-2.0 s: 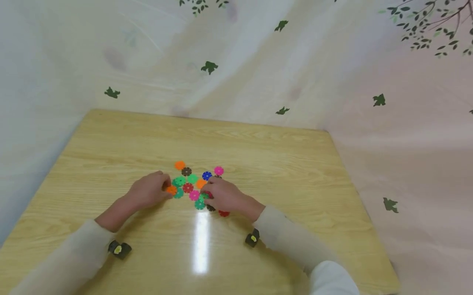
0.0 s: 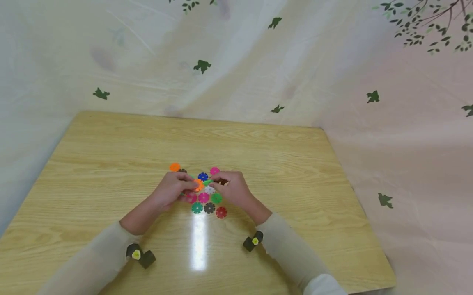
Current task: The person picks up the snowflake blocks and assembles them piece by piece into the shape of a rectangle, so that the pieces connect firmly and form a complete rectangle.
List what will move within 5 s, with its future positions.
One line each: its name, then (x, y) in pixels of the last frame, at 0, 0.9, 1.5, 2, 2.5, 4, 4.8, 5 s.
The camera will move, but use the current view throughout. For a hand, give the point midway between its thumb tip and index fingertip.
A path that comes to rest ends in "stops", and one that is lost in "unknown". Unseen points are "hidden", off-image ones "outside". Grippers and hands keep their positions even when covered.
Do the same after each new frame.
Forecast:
orange snowflake block: (198, 185) (208, 196) (206, 192) (210, 198) (212, 198) (203, 205) (202, 207) (204, 209)
light green snowflake block: (207, 183) (210, 187) hidden hidden (212, 190) (204, 197) (203, 198) (206, 200)
light green snowflake block: (217, 198) (217, 198) (216, 197) (214, 179) (212, 180) (205, 188) (205, 190) (208, 192)
white snowflake block: (210, 190) (210, 190) (210, 190) (210, 190) hidden (210, 191) (211, 180) (211, 182)
left hand: (199, 185) (208, 195) (205, 191) (210, 197) (213, 197) (202, 188) (205, 190) (207, 191)
right hand: (209, 184) (212, 184) (216, 199) (218, 178) (214, 179) (212, 191) (212, 181) (211, 183)

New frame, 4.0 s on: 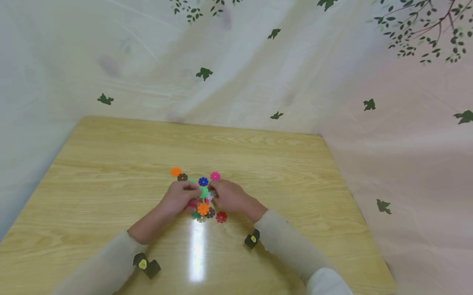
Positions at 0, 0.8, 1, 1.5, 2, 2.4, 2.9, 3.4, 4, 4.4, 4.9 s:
orange snowflake block: (203, 209) (202, 211) (204, 213) (206, 217) (206, 216) (207, 211) (206, 208) (209, 216) (210, 218) (208, 217) (204, 222)
light green snowflake block: (204, 201) (203, 203) (206, 204) (208, 208) (208, 208) (208, 202) (206, 200) (210, 208) (212, 210) (210, 209) (206, 213)
light green snowflake block: (205, 193) (205, 194) (208, 196) (211, 199) (211, 199) (209, 194) (206, 192) (212, 199) (214, 201) (212, 200) (209, 204)
white snowflake block: (210, 195) (211, 184) (212, 186) (213, 190) (212, 192) (209, 188) (206, 183) (212, 190) (215, 192) (213, 191) (210, 195)
red snowflake block: (222, 217) (222, 217) (222, 217) (222, 217) (222, 217) (222, 217) (220, 212) (221, 178) (215, 183) (213, 184) (210, 188)
left hand: (203, 192) (205, 194) (207, 195) (210, 199) (210, 198) (207, 193) (206, 190) (211, 198) (215, 199) (211, 199) (207, 202)
right hand: (212, 195) (212, 185) (212, 187) (212, 191) (213, 190) (216, 188) (219, 210) (221, 175) (217, 180) (215, 182) (213, 186)

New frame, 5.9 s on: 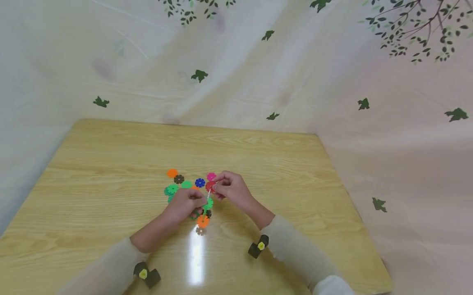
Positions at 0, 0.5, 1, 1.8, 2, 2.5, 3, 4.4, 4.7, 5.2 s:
orange snowflake block: (202, 221) (197, 226) (196, 222) (203, 229) (203, 231) (200, 235) (199, 237) (195, 227) (196, 227) (197, 233)
light green snowflake block: (205, 213) (199, 217) (196, 213) (203, 220) (203, 222) (202, 225) (201, 227) (196, 218) (196, 218) (198, 224)
light green snowflake block: (208, 204) (202, 207) (196, 204) (203, 211) (204, 213) (203, 215) (202, 218) (196, 210) (196, 210) (199, 215)
white snowflake block: (208, 195) (204, 197) (196, 195) (204, 201) (205, 202) (205, 205) (203, 207) (196, 200) (196, 200) (201, 205)
red snowflake block: (211, 187) (207, 191) (198, 188) (205, 194) (206, 195) (207, 198) (206, 200) (197, 192) (197, 192) (203, 198)
brown snowflake block: (208, 214) (208, 214) (206, 213) (210, 182) (208, 185) (207, 189) (206, 192) hidden hidden (204, 189)
pink snowflake block: hidden hidden (203, 204) hidden hidden hidden hidden (202, 204) (206, 200) (210, 181)
left hand: (207, 202) (205, 192) (199, 188) (205, 194) (206, 196) (206, 198) (205, 201) (195, 192) (196, 192) (203, 196)
right hand: (213, 185) (208, 190) (206, 213) (211, 181) (208, 185) (208, 189) (206, 193) (204, 205) (208, 197) (211, 177)

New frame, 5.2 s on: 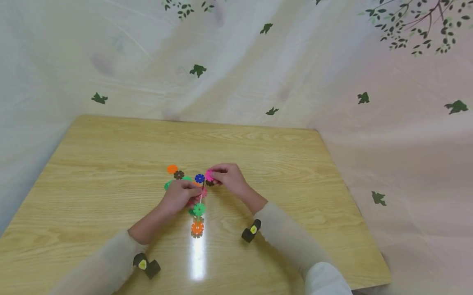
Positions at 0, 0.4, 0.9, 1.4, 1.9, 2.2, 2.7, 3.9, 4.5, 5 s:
orange snowflake block: (197, 228) (198, 232) (196, 234) (200, 232) (209, 239) (208, 241) (208, 240) (212, 238) (214, 239) (210, 232)
light green snowflake block: (198, 219) (199, 222) (197, 224) (202, 222) (208, 230) (208, 232) (207, 231) (211, 229) (212, 230) (208, 224)
light green snowflake block: (199, 210) (200, 213) (199, 214) (202, 213) (207, 221) (207, 223) (206, 222) (209, 221) (210, 220) (205, 215)
white snowflake block: (201, 200) (203, 203) (202, 204) (204, 202) (207, 211) (206, 214) (205, 213) (208, 212) (209, 211) (203, 206)
red snowflake block: (202, 193) (204, 195) (204, 197) (206, 196) (206, 203) (205, 206) (205, 205) (207, 203) (207, 203) (201, 199)
brown snowflake block: (203, 184) (205, 187) (205, 189) (207, 188) (205, 196) (204, 198) (205, 197) (205, 196) (206, 196) (199, 191)
pink snowflake block: (209, 176) (208, 178) (207, 180) (206, 180) (203, 188) (205, 190) (205, 189) (205, 188) (206, 189) (198, 184)
pink snowflake block: (210, 171) (210, 171) (210, 171) (210, 171) (210, 171) (210, 171) (210, 171) (210, 171) (211, 170) (218, 178)
right hand: (210, 172) (209, 174) (207, 177) (207, 178) (204, 184) (212, 178) (211, 185) (209, 187) (212, 171) (217, 177)

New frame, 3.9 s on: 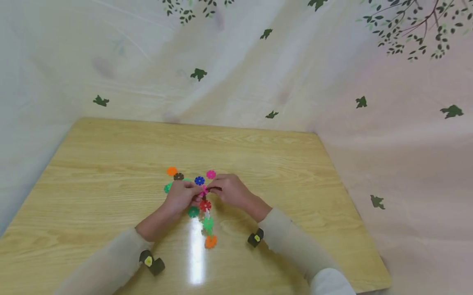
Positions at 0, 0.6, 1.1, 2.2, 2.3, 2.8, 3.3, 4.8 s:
orange snowflake block: (211, 242) (213, 242) (208, 235) (209, 240) (211, 242) (243, 224) (244, 223) (250, 220)
light green snowflake block: (209, 233) (211, 233) (206, 227) (206, 231) (209, 233) (236, 222) (237, 224) (243, 219)
light green snowflake block: (208, 224) (209, 223) (204, 218) (205, 221) (206, 224) (229, 220) (229, 226) (235, 220)
white snowflake block: (207, 215) (208, 214) (202, 209) (203, 213) (204, 216) (222, 217) (221, 226) (227, 219)
red snowflake block: (205, 206) (206, 206) (200, 201) (202, 205) (201, 208) (214, 216) (212, 229) (219, 221)
brown snowflake block: (204, 198) (205, 199) (198, 194) (200, 198) (200, 200) (207, 214) (204, 229) (211, 221)
pink snowflake block: (204, 191) (205, 191) (197, 187) (199, 190) (199, 193) (200, 212) (195, 231) (202, 222)
brown snowflake block: (211, 189) (212, 190) (205, 184) (206, 189) (205, 191) (200, 204) (196, 222) (203, 213)
pink snowflake block: (211, 175) (210, 173) (217, 181) (213, 187) (211, 188) (203, 196) (198, 212) (202, 205)
dark green snowflake block: (193, 211) (193, 211) (193, 211) (193, 211) (193, 211) hidden hidden (212, 195)
left hand: (204, 190) (204, 191) (198, 187) (199, 191) (199, 194) (201, 213) (196, 218) (202, 210)
right hand: (208, 189) (211, 174) (216, 180) (212, 185) (211, 186) (202, 193) (198, 207) (213, 196)

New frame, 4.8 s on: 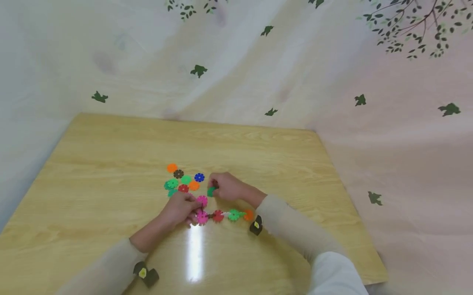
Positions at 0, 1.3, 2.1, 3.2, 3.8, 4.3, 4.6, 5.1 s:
orange snowflake block: (249, 216) (248, 215) (247, 210) (245, 218) (246, 225) (249, 218) stops
dark green snowflake block: (211, 191) (202, 195) (202, 195) (200, 199) stops
blue snowflake block: (200, 177) (200, 177) (206, 185) (200, 192) stops
left hand: (202, 206) (201, 209) (201, 206) (199, 208) (198, 208) (200, 209) (195, 204) (200, 195)
right hand: (212, 193) (202, 191) (207, 183) (200, 188) (198, 182) (199, 182) (203, 181) (203, 182)

